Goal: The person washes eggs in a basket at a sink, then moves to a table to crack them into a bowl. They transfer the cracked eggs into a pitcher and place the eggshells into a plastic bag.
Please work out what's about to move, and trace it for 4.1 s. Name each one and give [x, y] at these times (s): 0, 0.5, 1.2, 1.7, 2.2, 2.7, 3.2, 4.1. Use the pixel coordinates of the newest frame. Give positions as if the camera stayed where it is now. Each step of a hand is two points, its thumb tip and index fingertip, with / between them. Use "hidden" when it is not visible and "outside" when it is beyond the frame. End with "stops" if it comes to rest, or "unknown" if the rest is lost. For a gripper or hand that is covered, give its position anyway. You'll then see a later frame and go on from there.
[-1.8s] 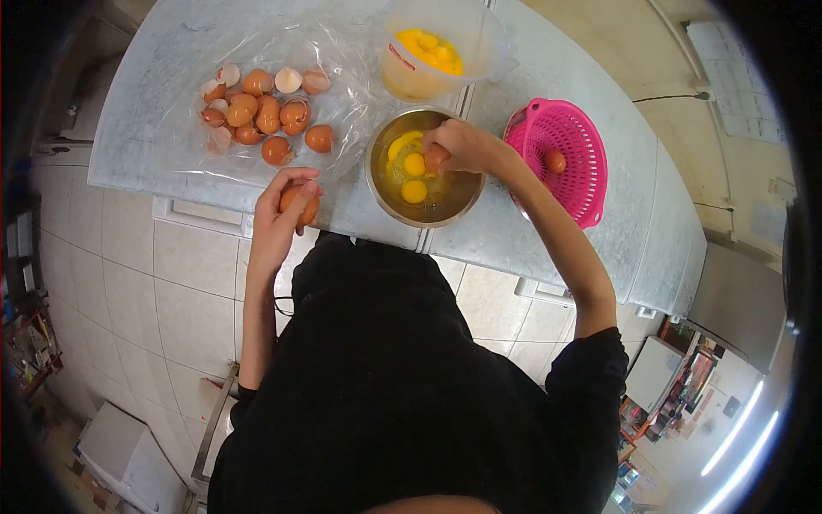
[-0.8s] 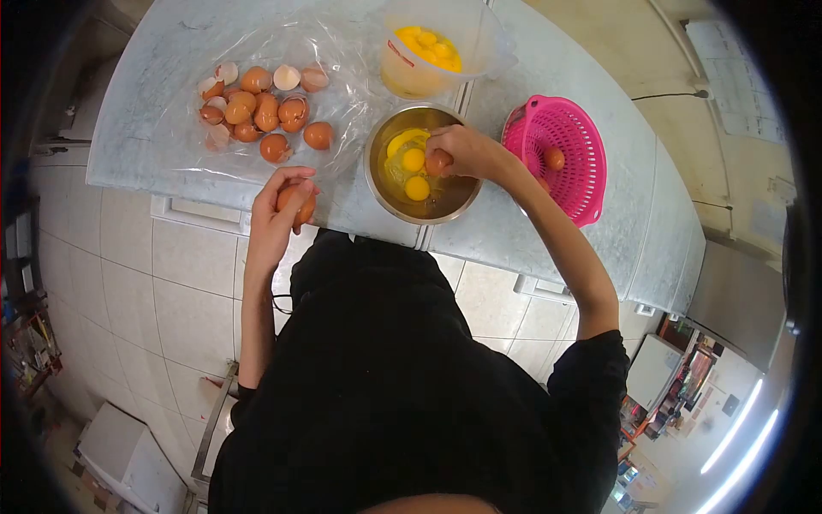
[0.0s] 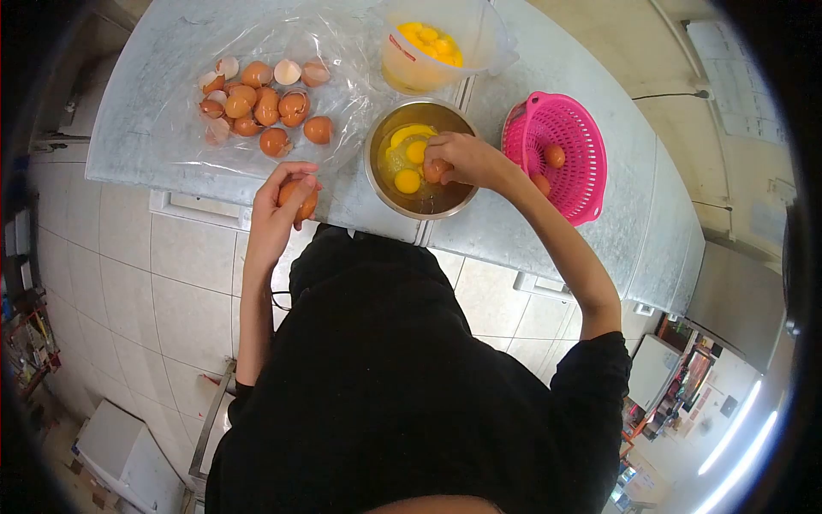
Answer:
brown egg: [297, 199] [294, 201] [289, 201] [282, 201] [287, 200] [284, 205] [279, 213] [416, 175]
eggshell half: [435, 170] [435, 185] [434, 176] [431, 172] [403, 187] [395, 189] [400, 171] [303, 65]
left hand: [311, 174]/[316, 166] [306, 176]/[313, 167] [299, 175]/[306, 167] [291, 174]/[299, 167] [297, 174]/[304, 167] [292, 180]/[301, 173] [286, 187]/[296, 190] [410, 130]/[436, 157]
right hand: [447, 176]/[435, 164] [441, 186]/[422, 173] [439, 163]/[428, 161] [437, 160]/[429, 152] [399, 191]/[404, 171] [396, 192]/[402, 168] [408, 156]/[403, 152] [553, 152]/[572, 135]

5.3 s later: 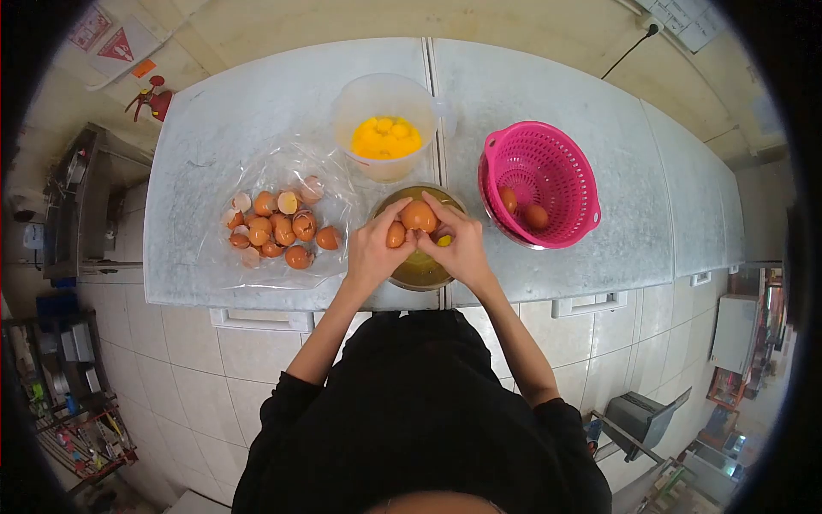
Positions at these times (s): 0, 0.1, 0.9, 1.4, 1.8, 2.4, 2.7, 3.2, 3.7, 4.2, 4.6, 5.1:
brown egg: [396, 235] [395, 235] [282, 260] [396, 236] [399, 233] [398, 233] [396, 229] [297, 246] [377, 249] [404, 237] [394, 233] [411, 234]
brown egg: [417, 216] [418, 216] [284, 204] stops
brown egg: [507, 199] [507, 199] [514, 186] [519, 184] [437, 227] [427, 218] [423, 214] [325, 211] hidden hidden hidden hidden
brown egg: [536, 216] [536, 216] [536, 216] [536, 216] [536, 216] [536, 216] [536, 216] [536, 216] [529, 208] [437, 223] [424, 220] [440, 213]
left hand: [411, 228]/[408, 197] [409, 227]/[406, 196] [274, 242]/[279, 231] [364, 201]/[409, 214] [407, 220]/[420, 204] [415, 230]/[414, 200] [413, 222]/[413, 192] [316, 230]/[296, 198] [353, 220]/[388, 224] [399, 213]/[420, 204] [411, 229]/[413, 201] [419, 224]/[427, 190]
right hand: [421, 235]/[426, 192] [423, 236]/[425, 192] [498, 181]/[507, 176] [501, 198]/[519, 171] [443, 228]/[446, 198] [428, 236]/[432, 189] [442, 234]/[432, 192] [365, 227]/[369, 171] [521, 208]/[532, 195] [430, 229]/[442, 199] [420, 236]/[426, 195] [445, 231]/[454, 189]

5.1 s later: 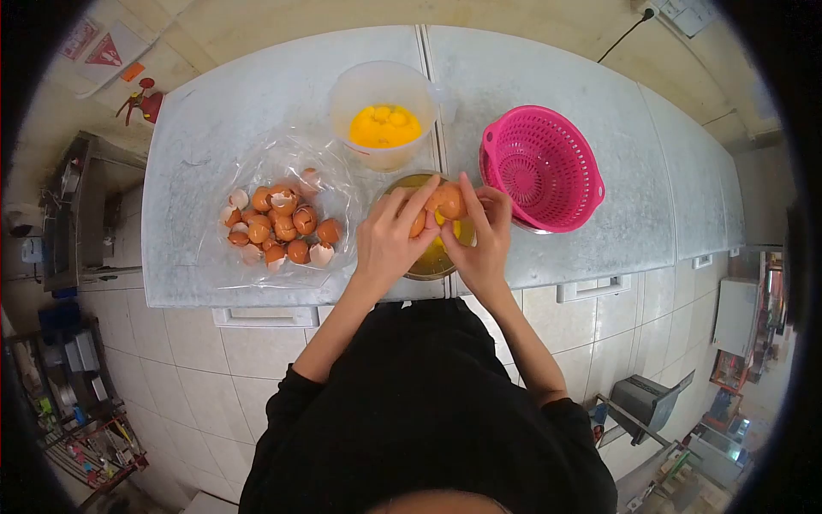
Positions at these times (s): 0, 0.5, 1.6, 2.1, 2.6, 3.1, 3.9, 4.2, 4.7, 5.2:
steel mixing bowl: [423, 227] [423, 227] [443, 248] [442, 248] [437, 246] [434, 237] stops
brown egg: [416, 222] [364, 246] [518, 265] [502, 273] [516, 265] [446, 223] [437, 234] [435, 235] [438, 234] [448, 221]
left hand: [424, 212]/[431, 177] [335, 234]/[346, 210] [405, 218]/[398, 212] [404, 215]/[403, 206] [402, 211]/[399, 202] [442, 233]/[444, 197] [438, 246]/[427, 221] [438, 247]/[428, 222] [434, 246]/[431, 222] [429, 234]/[443, 208]
right hand: [450, 219]/[459, 175] [360, 257]/[363, 214] [509, 255]/[514, 247] [496, 258]/[504, 257] [521, 241]/[516, 242] [455, 187]/[441, 209] [438, 255]/[441, 207] [443, 250]/[439, 213] [446, 248]/[440, 211] [453, 242]/[451, 212]

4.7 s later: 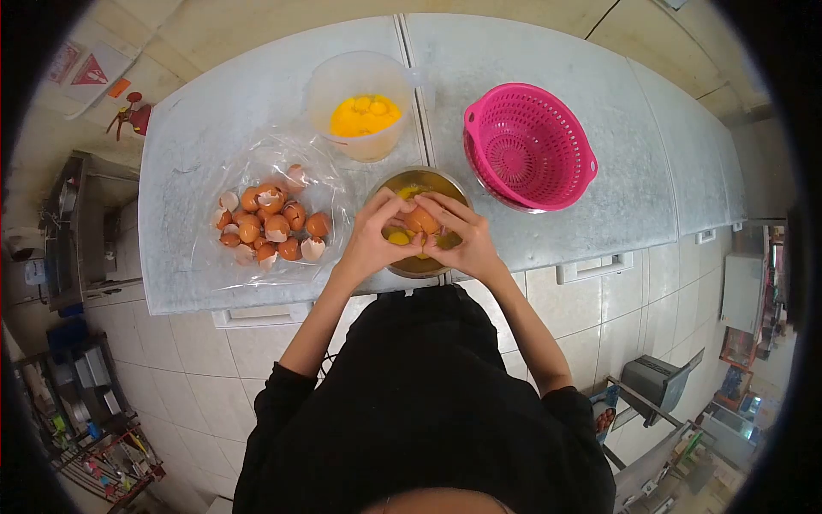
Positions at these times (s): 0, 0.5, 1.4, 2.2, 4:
steel mixing bowl: [420, 221] [420, 221] [411, 222] [440, 133] [534, 135]
brown egg: [423, 218] [429, 204] [238, 230] [238, 230] hidden
left hand: [420, 232]/[414, 207] [411, 219]/[421, 191] [239, 234]/[223, 223] [248, 232]/[231, 222] [317, 447]/[303, 450]
right hand: [432, 233]/[421, 195] [437, 226]/[429, 194] [444, 203]/[460, 185] [520, 149]/[518, 96] [555, 152]/[562, 148]

